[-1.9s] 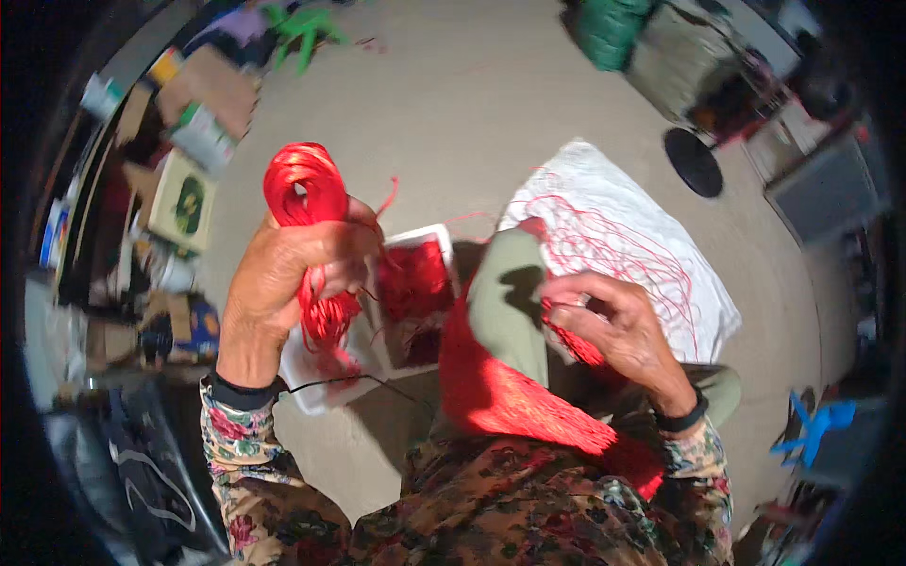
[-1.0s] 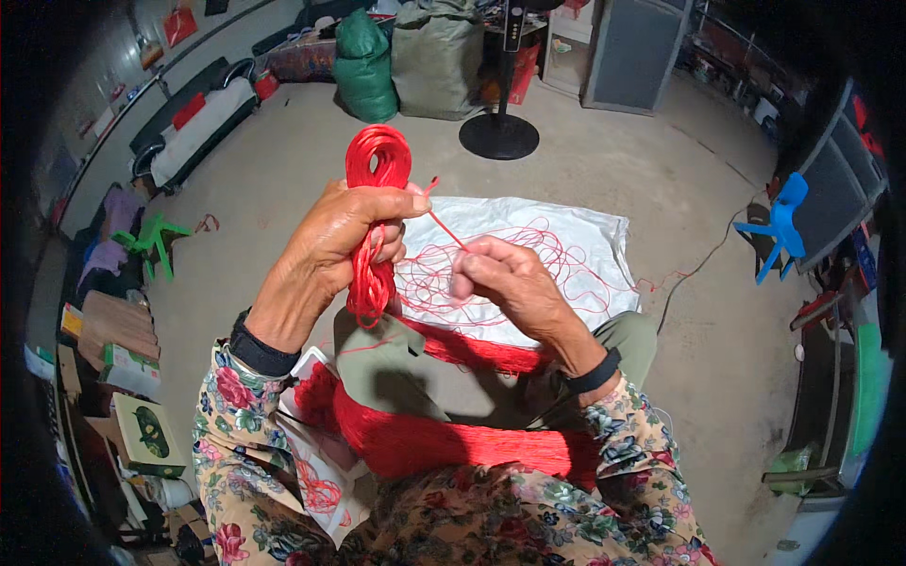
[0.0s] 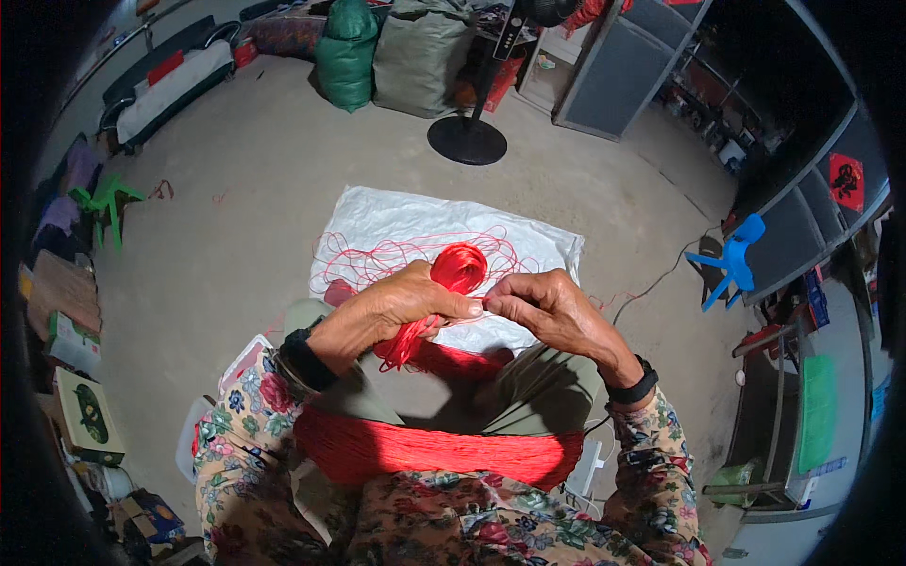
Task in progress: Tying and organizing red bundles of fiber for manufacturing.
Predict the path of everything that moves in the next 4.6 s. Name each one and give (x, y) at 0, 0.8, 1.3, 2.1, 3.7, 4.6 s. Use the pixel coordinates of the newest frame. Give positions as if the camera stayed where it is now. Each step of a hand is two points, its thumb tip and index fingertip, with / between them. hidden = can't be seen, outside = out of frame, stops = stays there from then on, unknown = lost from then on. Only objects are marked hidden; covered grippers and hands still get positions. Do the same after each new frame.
small coiled bundle of red cord: (433, 300) (416, 293) (434, 348) (403, 350) (444, 510) (446, 522)
left hand: (475, 316)/(467, 302) (426, 307)/(413, 308) (457, 364)/(443, 353) (429, 355)/(429, 349) (447, 494)/(451, 493) (454, 486)/(450, 512)
right hand: (498, 302)/(497, 307) (473, 341)/(468, 343) (467, 295)/(463, 300) (468, 371)/(476, 361) (481, 480)/(481, 476) (469, 453)/(463, 434)

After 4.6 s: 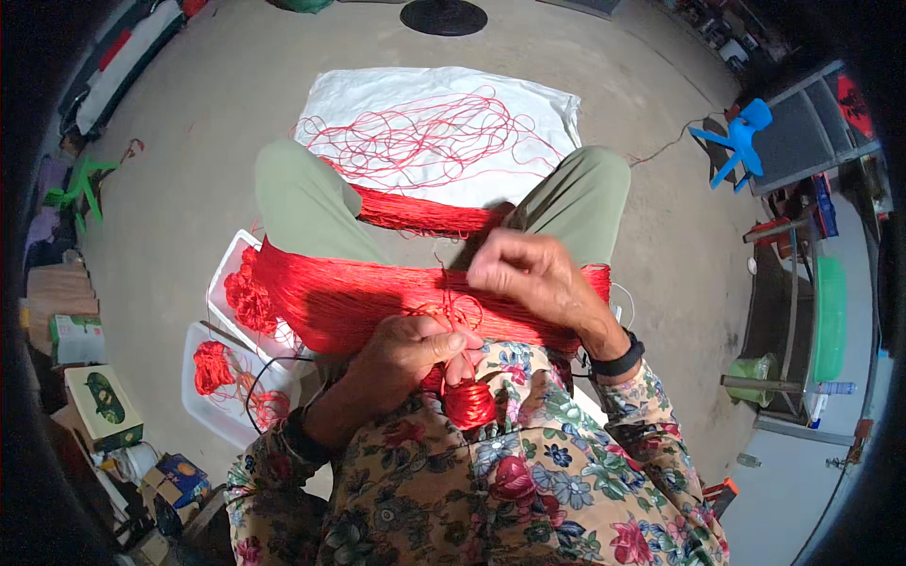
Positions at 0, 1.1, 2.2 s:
left hand: (457, 335)/(456, 375) (448, 367)/(460, 361) (448, 366)/(467, 334)
right hand: (469, 280)/(459, 258) (466, 342)/(449, 335) (469, 350)/(453, 343)

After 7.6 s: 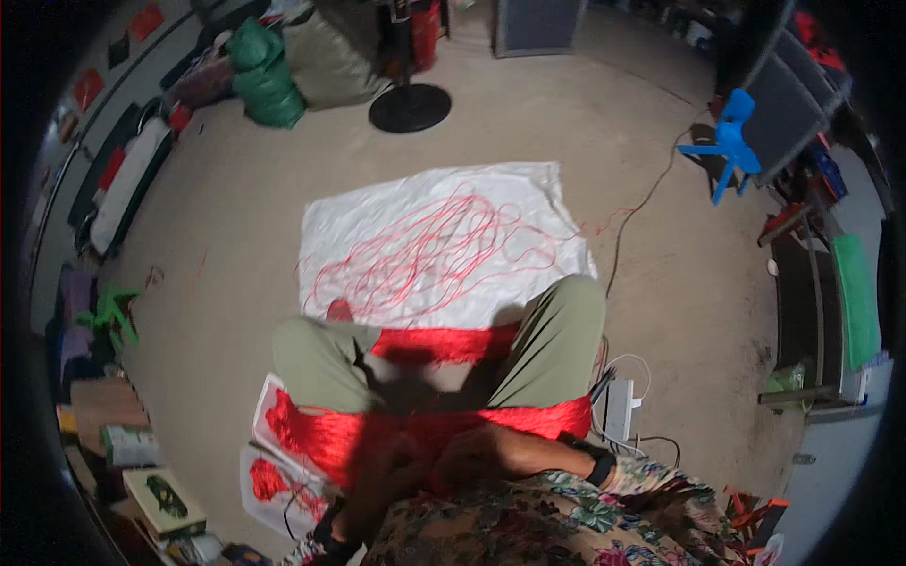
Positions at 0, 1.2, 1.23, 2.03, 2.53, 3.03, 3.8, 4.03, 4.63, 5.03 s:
small coiled bundle of red cord: hidden (425, 506) (425, 507) (424, 489) (423, 486) (246, 528) (263, 524) (268, 523) (256, 519) (269, 508)
left hand: (426, 465)/(419, 460) (407, 507)/(406, 511) (409, 508)/(408, 511) (428, 502)/(417, 476) (437, 495)/(420, 479) (250, 537)/(241, 515) (250, 526)/(245, 518) (255, 526)/(247, 519) (236, 529)/(232, 511) (248, 507)/(251, 494)
right hand: (456, 477)/(445, 475) (427, 479)/(432, 474) (430, 479)/(435, 473) (433, 463)/(430, 466) (431, 463)/(434, 463) (373, 459)/(363, 441) (334, 372)/(340, 371) (340, 372)/(347, 373) (366, 362)/(370, 364) (375, 364)/(378, 365)

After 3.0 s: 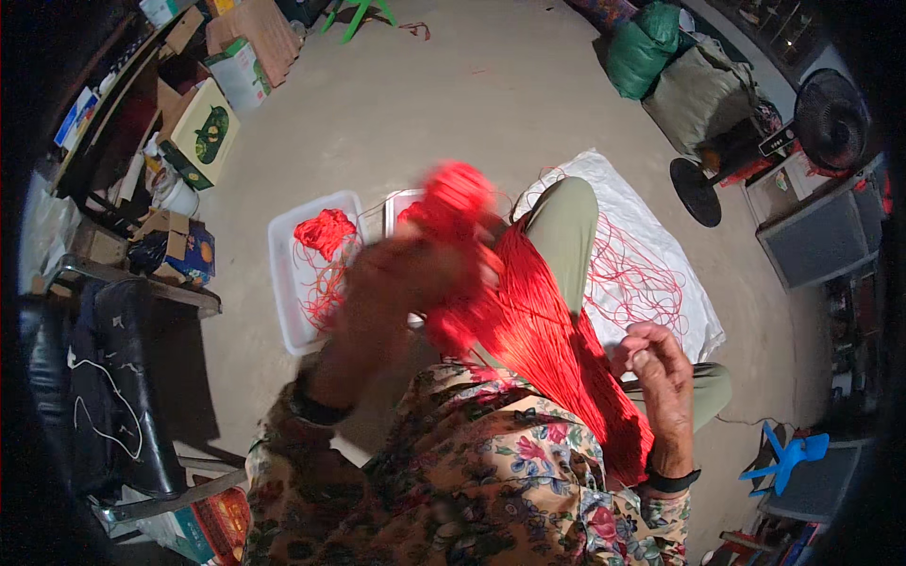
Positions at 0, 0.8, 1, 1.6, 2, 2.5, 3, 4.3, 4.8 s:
small coiled bundle of red cord: (453, 248) (294, 251) (300, 256) (315, 239) (345, 249) (400, 263) (416, 239) (414, 230) (414, 230)
left hand: (447, 260)/(473, 234) (286, 239)/(289, 229) (291, 245)/(289, 232) (289, 224)/(306, 209) (332, 228)/(347, 225) (392, 249)/(401, 256) (407, 213)/(409, 218) (450, 292)/(460, 300) (454, 332)/(460, 323)
right hand: (639, 354)/(634, 335) (652, 274)/(640, 276) (646, 278)/(632, 282) (647, 293)/(638, 297) (643, 301)/(633, 303) (636, 317)/(627, 318) (630, 321)/(624, 325) (648, 365)/(639, 364) (668, 357)/(656, 359)

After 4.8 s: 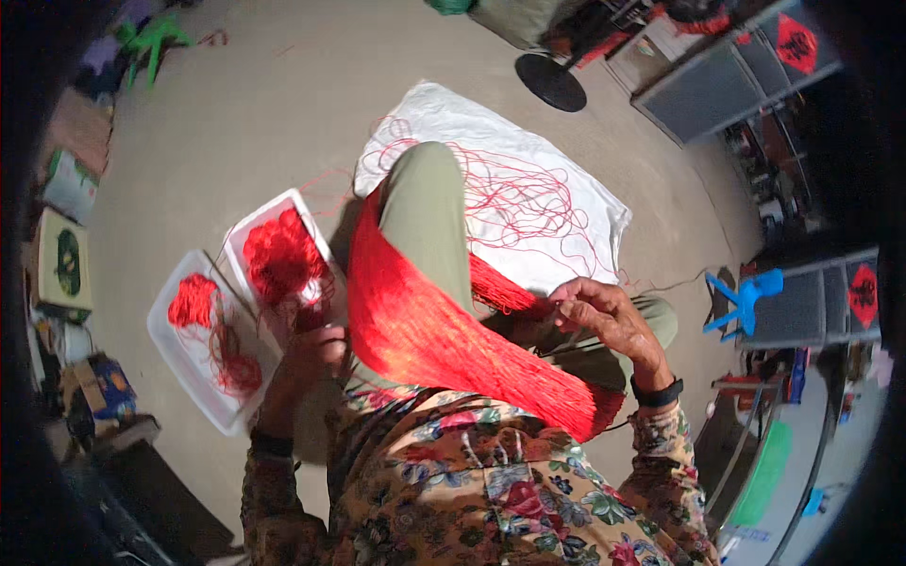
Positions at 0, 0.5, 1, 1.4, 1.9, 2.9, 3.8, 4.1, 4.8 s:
long loose red cord: (512, 195) (512, 195) (512, 195) (512, 195) (467, 152) (467, 112) (516, 173) (547, 201) (527, 219)
left hand: (343, 354)/(345, 341) (297, 231)/(300, 228) (327, 213)/(331, 211) (352, 220)/(346, 225) (351, 233)/(351, 225) (372, 123)/(374, 122) (546, 8)/(538, 13) (538, 123)/(566, 118) (398, 56)/(404, 59)
right hand: (571, 304)/(559, 307) (567, 295)/(564, 299) (551, 288)/(546, 285) (537, 287)/(532, 281) (534, 287)/(528, 282) (540, 284)/(533, 274) (627, 223)/(612, 229) (703, 312)/(692, 316) (782, 351)/(771, 349)

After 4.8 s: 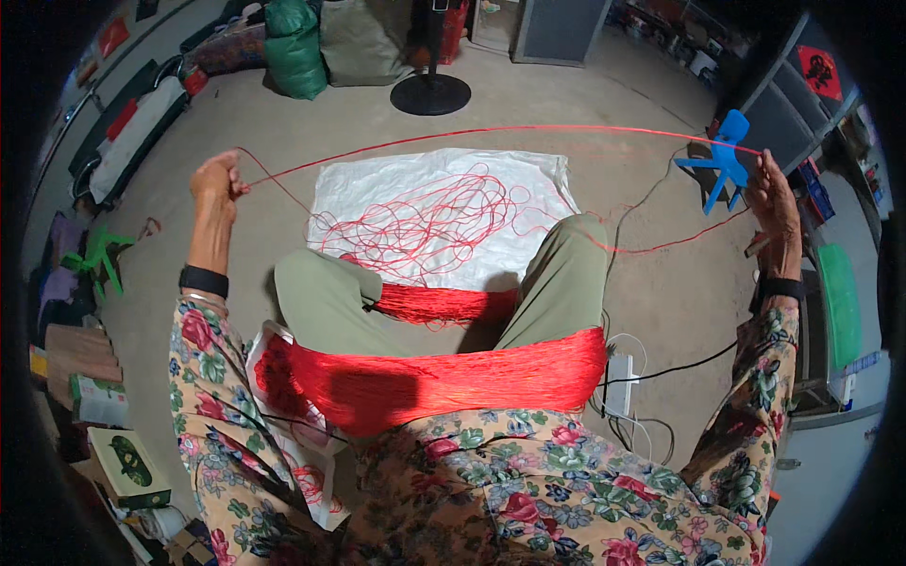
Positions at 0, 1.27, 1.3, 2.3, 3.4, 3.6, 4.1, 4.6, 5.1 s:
long loose red cord: (432, 212) (474, 246) (474, 249) (454, 217) (429, 184) (422, 180) (416, 170) (466, 168) (453, 164)
left hand: (235, 153)/(241, 153) (548, 191)/(552, 186) (553, 193)/(556, 194) (535, 146)/(528, 158) (536, 222)/(515, 235) (530, 193)/(511, 202) (510, 174)/(504, 166) (495, 163)/(493, 170) (507, 161)/(505, 183)
right hand: (769, 152)/(758, 160) (585, 169)/(566, 195) (586, 163)/(566, 187) (538, 169)/(514, 131) (595, 133)/(519, 156) (596, 128)/(516, 138) (593, 119)/(514, 115) (577, 181)/(521, 204) (670, 126)/(573, 99)

